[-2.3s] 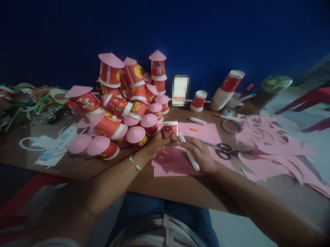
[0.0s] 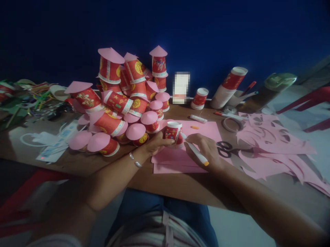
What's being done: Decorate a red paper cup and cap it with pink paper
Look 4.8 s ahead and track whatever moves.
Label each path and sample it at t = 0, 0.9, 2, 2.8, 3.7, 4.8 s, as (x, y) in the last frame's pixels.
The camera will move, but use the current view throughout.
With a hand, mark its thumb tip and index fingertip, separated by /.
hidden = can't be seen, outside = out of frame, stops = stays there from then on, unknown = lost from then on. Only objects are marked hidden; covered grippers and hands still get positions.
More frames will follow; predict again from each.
white marker with orange end: (196, 152) (197, 151) (188, 157) (186, 157) (190, 155) (194, 153)
left hand: (176, 142)/(179, 134) (174, 140)/(179, 129) (182, 146)/(177, 131) (181, 145)/(177, 132) (178, 141)/(177, 134) (176, 140)/(178, 133)
right hand: (186, 145)/(185, 143) (186, 146)/(185, 145) (185, 153)/(179, 151) (183, 154)/(178, 152) (184, 150)/(181, 149) (186, 148)/(184, 146)

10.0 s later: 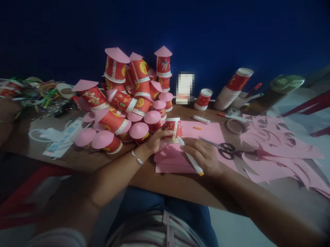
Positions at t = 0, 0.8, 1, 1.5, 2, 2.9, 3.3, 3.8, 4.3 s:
white marker with orange end: (191, 158) (191, 165) (191, 165) (191, 166) (190, 166) (188, 167) (188, 169) (189, 167) (191, 167)
left hand: (174, 132)/(178, 125) (173, 129)/(175, 126) (173, 129)/(175, 126) (172, 128)/(175, 125) (171, 126)/(178, 125) (174, 129)/(176, 127) (168, 126)/(177, 123) (171, 126)/(175, 124) (176, 128)/(177, 127)
right hand: (187, 154)/(181, 148) (182, 157)/(180, 155) (183, 157)/(180, 156) (182, 157)/(180, 158) (181, 158)/(178, 156) (180, 159)/(176, 157) (181, 162)/(178, 159) (181, 162)/(178, 158) (182, 159)/(179, 158)

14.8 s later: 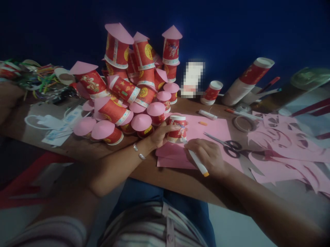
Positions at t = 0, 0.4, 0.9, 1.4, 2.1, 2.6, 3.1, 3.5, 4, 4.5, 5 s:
white marker with orange end: (196, 160) (196, 162) (196, 164) (197, 163) (198, 164) (199, 163) (197, 162) (198, 161) (197, 162) (199, 165) (193, 167)
right hand: (189, 151)/(184, 149) (186, 153)/(184, 152) (186, 153)/(183, 156) (187, 154)/(185, 154) (187, 153)/(186, 155) (188, 152)/(186, 153) (187, 153)/(185, 153) (188, 152)/(184, 151) (188, 152)/(184, 152) (187, 154)/(185, 154) (185, 157)/(180, 156)

